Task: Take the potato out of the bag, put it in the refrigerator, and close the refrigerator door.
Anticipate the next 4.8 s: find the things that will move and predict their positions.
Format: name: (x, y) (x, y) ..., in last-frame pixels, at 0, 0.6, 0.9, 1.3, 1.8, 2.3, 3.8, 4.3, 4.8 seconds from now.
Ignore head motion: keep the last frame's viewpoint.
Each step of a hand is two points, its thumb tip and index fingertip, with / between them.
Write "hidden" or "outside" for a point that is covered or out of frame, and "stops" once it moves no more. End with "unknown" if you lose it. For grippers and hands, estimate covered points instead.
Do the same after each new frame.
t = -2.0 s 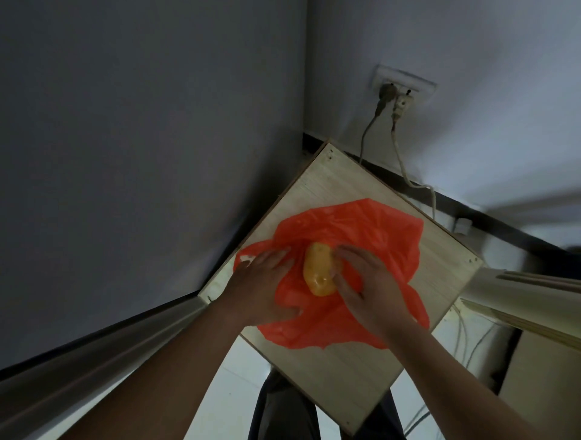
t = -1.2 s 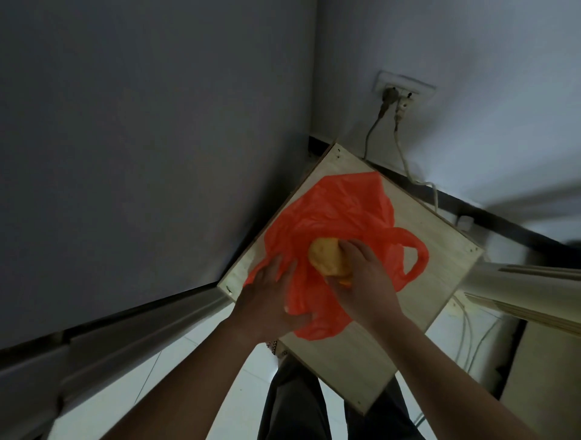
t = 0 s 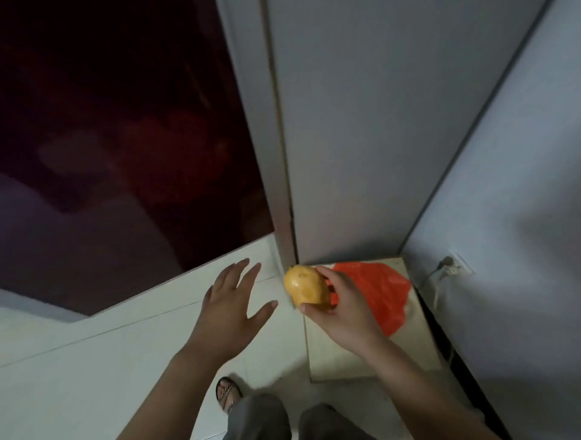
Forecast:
yellow potato: (307, 288) (73, 370) outside outside outside outside (237, 82) (257, 99) (272, 100)
left hand: (275, 303)/(259, 260) (6, 412)/(15, 354) outside outside outside outside (242, 84)/(256, 84) (254, 98)/(269, 98) (262, 104)/(274, 104)
right hand: (300, 304)/(313, 264) (77, 388)/(92, 327) outside outside outside outside (232, 93)/(255, 85) (251, 109)/(278, 101) (266, 109)/(292, 102)

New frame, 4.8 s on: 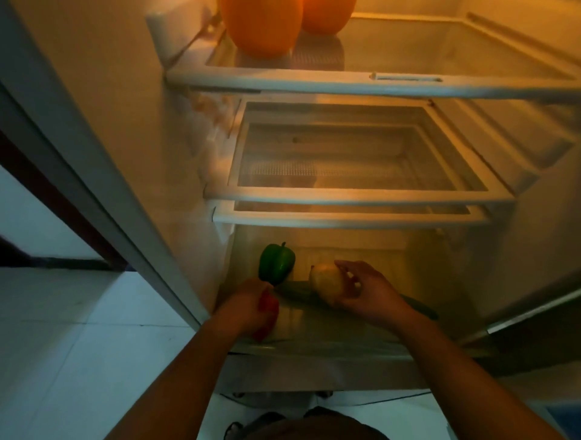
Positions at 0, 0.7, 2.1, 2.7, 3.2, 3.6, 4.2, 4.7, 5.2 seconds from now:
yellow potato: (330, 283) (334, 258) (305, 212) stops
clear plastic crisper drawer: (350, 295) (350, 295) (350, 295) (350, 295) (343, 285) (336, 246) (337, 236) (337, 234) (336, 230)
left hand: (275, 302)/(274, 285) (294, 261)/(282, 235) (308, 325)/(312, 309) (303, 378)/(304, 330) (289, 415)/(289, 330) (287, 356)/(290, 279) (275, 317)/(285, 264) (284, 318)/(289, 253) (295, 293)/(293, 243)
right hand: (329, 300)/(335, 259) (330, 266)/(341, 233) (334, 319)/(341, 290) (372, 394)/(377, 352) (363, 390)/(382, 334) (345, 337)/(370, 283) (348, 315)/(372, 267) (345, 313)/(370, 256) (359, 299)/(379, 253)

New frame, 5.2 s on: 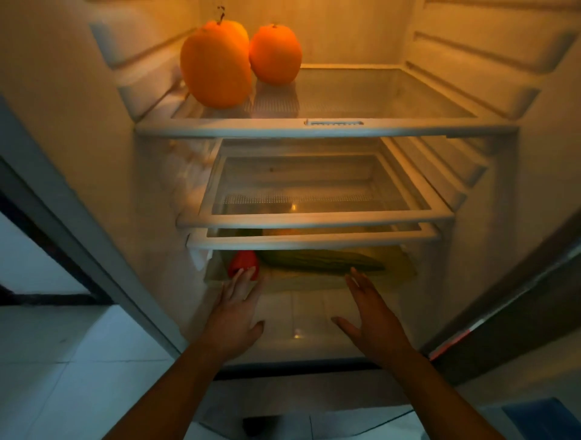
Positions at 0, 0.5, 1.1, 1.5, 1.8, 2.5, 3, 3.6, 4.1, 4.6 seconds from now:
clear plastic crisper drawer: (309, 252) (300, 266) (300, 266) (300, 266) (300, 266) (300, 266) (300, 266) hidden hidden hidden
dark red refrigerator door: (536, 413) (536, 413) (536, 413) (536, 413) (536, 413) outside outside (433, 343) (350, 192) (339, 153)
left hand: (269, 314)/(265, 266) (278, 326)/(273, 275) outside outside unknown
right hand: (328, 316)/(346, 272) (334, 349)/(339, 308) outside unknown

